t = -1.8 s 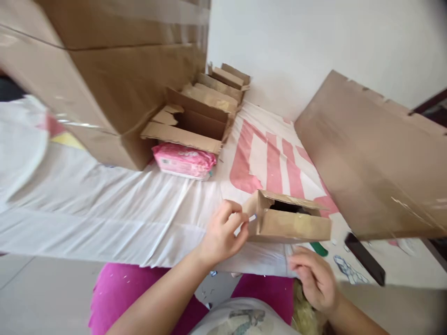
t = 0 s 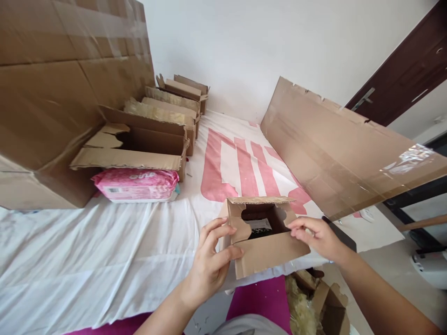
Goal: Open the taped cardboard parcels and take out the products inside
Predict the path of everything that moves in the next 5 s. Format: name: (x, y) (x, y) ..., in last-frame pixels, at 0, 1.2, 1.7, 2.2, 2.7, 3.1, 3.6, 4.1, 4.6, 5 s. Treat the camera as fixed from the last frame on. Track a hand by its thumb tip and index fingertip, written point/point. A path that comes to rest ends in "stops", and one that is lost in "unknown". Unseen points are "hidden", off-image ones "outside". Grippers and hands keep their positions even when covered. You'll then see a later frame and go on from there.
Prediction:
small taped cardboard box: (262, 234) (263, 226) (259, 225) (259, 226) (185, 205) (181, 214) (197, 214) (197, 214) (197, 214) (190, 212)
green and white product carton: (260, 226) (260, 226) (260, 226) (246, 228) (296, 195) (254, 240) (259, 239) (272, 189) (242, 239) (231, 241)
left hand: (224, 246)/(241, 254) (224, 247)/(240, 252) (227, 245)/(235, 235) (227, 243)/(233, 242) (141, 218)/(143, 221) (151, 241)/(118, 265) (240, 246)/(244, 225) (263, 194)/(260, 180) (231, 260)/(229, 238) (170, 240)/(170, 226)
right hand: (296, 229)/(287, 229) (261, 216)/(254, 209) (235, 236)/(215, 223) (259, 235)/(250, 226) (287, 210)/(295, 191) (258, 248)/(254, 230) (269, 249)/(264, 229) (275, 197)/(272, 186) (253, 243)/(247, 223) (244, 241)/(240, 224)

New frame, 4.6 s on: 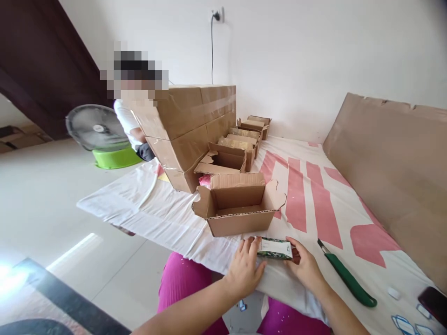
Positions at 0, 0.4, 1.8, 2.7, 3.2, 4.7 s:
green utility knife: (347, 275) (347, 275) (347, 275) (347, 275) (347, 275) (322, 235)
green and white product carton: (275, 248) (264, 246) (230, 236) stops
left hand: (261, 261)/(263, 241) (221, 216)/(223, 207) (216, 197)/(218, 192) (216, 197)/(218, 193) (216, 197)/(219, 193) (223, 198)/(224, 193)
right hand: (288, 260)/(285, 238) (276, 252)/(277, 236) (238, 201)/(236, 209) (252, 195)/(245, 197) (249, 196)/(246, 197) (320, 243)/(318, 223)

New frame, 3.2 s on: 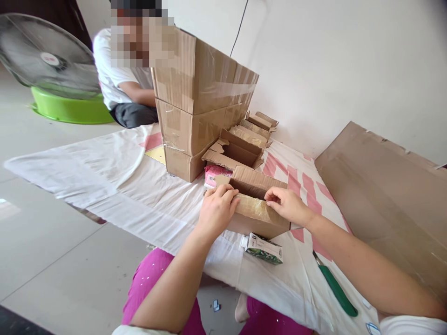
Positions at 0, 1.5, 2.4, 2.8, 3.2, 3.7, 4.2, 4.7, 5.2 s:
green utility knife: (335, 285) (336, 253) (281, 233) (277, 230) (280, 229) (277, 225) (278, 229) (277, 243) (260, 266)
right hand: (271, 202)/(267, 202) (334, 260)/(332, 240) (288, 240)/(278, 223) (279, 236)/(274, 218) (282, 234)/(274, 220) (285, 231)/(274, 218) (278, 235)/(272, 218) (279, 252)/(270, 232) (269, 252)/(261, 246)

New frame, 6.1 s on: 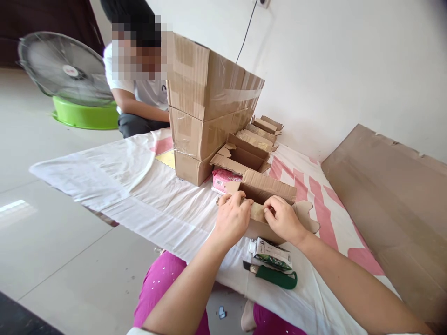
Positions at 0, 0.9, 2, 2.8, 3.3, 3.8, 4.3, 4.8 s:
small taped cardboard box: (264, 206) (270, 208) (272, 209) (275, 210) (275, 210) (274, 208) (278, 211) (279, 212)
left hand: (248, 204)/(253, 202) (253, 208)/(258, 204) (256, 209)/(259, 207) (255, 209)/(258, 209) (253, 211)/(258, 211) (249, 207)/(253, 206) (253, 206)/(256, 195) (248, 205)/(252, 193)
right hand: (269, 208)/(267, 212) (280, 204)/(282, 211) (287, 212)/(290, 220) (299, 222)/(295, 225) (312, 228)/(308, 233) (333, 234)/(343, 244) (367, 242)/(358, 237) (335, 253)/(335, 249)

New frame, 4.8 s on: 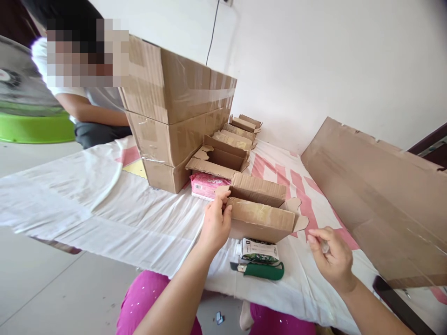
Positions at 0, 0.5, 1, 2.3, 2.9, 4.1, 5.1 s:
small taped cardboard box: (258, 208) (259, 213) (258, 221) (259, 221) (260, 221) (260, 217) (261, 221)
left hand: (227, 206)/(230, 194) (238, 216)/(233, 231) (235, 216)/(235, 195) (235, 213)/(238, 204) (233, 213)/(235, 203) (235, 212)/(237, 204) (238, 215)/(241, 205)
right hand: (310, 238)/(310, 235) (305, 195)/(293, 190) (276, 211)/(271, 211) (256, 200)/(256, 202) (282, 205)/(285, 210) (295, 200)/(292, 196) (264, 191)/(260, 189)

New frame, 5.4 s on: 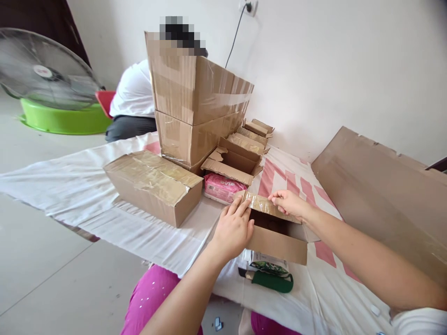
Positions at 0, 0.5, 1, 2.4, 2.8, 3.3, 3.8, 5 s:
small taped cardboard box: (272, 228) (272, 228) (273, 230) (276, 226) (278, 225) (279, 225) (243, 209) (235, 190)
left hand: (252, 219)/(254, 210) (252, 219)/(253, 209) (252, 220)/(254, 209) (250, 217)/(250, 204) (253, 219)/(255, 210) (244, 204)/(238, 197) unknown
right hand: (268, 200)/(269, 202) (268, 204)/(267, 205) (270, 199)/(269, 198) (311, 212)/(316, 215) (352, 224)/(360, 225) (303, 255)/(301, 251) (269, 232)/(268, 230) (253, 212)/(256, 207)

